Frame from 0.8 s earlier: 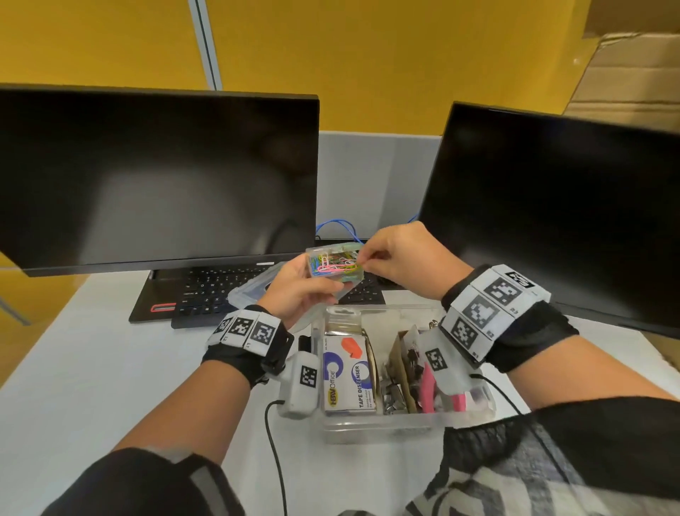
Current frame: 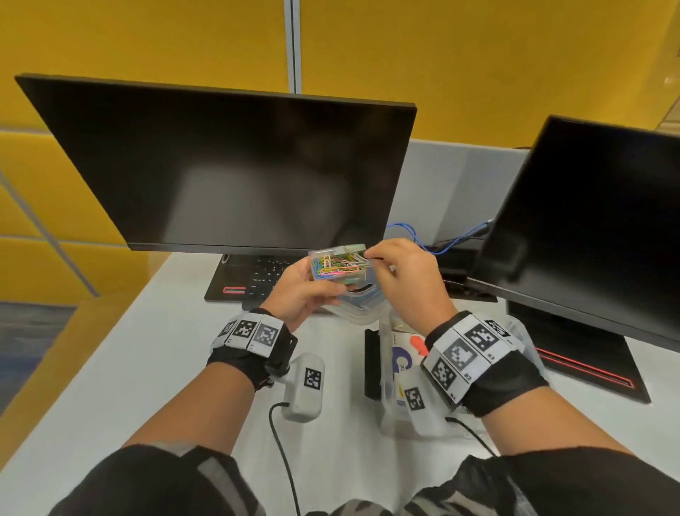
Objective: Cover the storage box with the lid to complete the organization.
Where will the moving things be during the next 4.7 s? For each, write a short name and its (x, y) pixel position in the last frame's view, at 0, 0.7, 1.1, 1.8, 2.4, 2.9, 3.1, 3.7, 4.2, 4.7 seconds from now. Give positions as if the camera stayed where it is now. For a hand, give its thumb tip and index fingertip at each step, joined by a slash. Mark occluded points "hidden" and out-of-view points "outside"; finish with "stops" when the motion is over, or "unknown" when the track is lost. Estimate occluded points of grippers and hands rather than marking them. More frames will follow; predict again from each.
small clear box of colored paper clips: (339, 264) (322, 268) (330, 275) (334, 276) (426, 277) (463, 327) (448, 333) (450, 345) (451, 355) hidden
clear plastic lid with black handle: (359, 298) (359, 298) (359, 298) (359, 298) (359, 298) (359, 298) (359, 298) (375, 280) (367, 284) (347, 305)
left hand: (345, 289)/(346, 259) (330, 296)/(333, 265) (334, 301)/(341, 269) (333, 275)/(342, 273) (413, 279)/(404, 265) (440, 330)/(436, 298) (433, 327)/(436, 303) (417, 310)/(426, 278) (391, 307)/(384, 297) (378, 316)/(389, 296)
right hand: (377, 257)/(364, 249) (339, 262)/(334, 254) (356, 241)/(341, 254) (347, 267)/(341, 263) (438, 272)/(454, 265) (469, 329)/(459, 328) (460, 336)/(450, 344) (452, 354)/(436, 353) (465, 319)/(444, 318) (397, 306)/(404, 284)

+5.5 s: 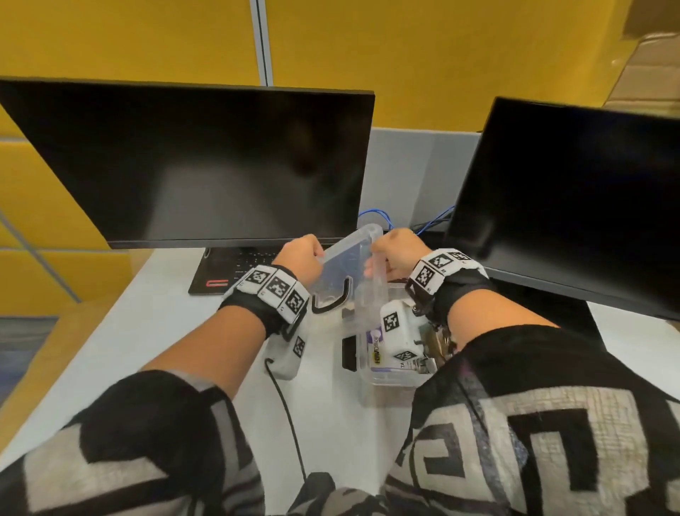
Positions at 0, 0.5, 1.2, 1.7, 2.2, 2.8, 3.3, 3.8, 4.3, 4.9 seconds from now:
clear plastic lid with black handle: (343, 275) (431, 279) (433, 327) (434, 329) (436, 331) (434, 330) (431, 330) (417, 324) (419, 325) (423, 325)
left hand: (312, 259)/(321, 258) (363, 261)/(353, 283) (369, 308)/(352, 302) (440, 317)/(404, 281) (469, 344)/(426, 293) (472, 343)/(427, 292) (466, 341)/(425, 291) (369, 318)/(324, 288) (374, 314)/(345, 314) (405, 331)/(377, 287)
right hand: (372, 250)/(369, 258) (498, 258)/(492, 265) (500, 325)/(491, 303) (501, 328)/(490, 308) (489, 360)/(488, 311) (461, 347)/(499, 328) (456, 355)/(476, 308) (418, 347)/(418, 298) (412, 351)/(412, 302) (410, 345)/(412, 304)

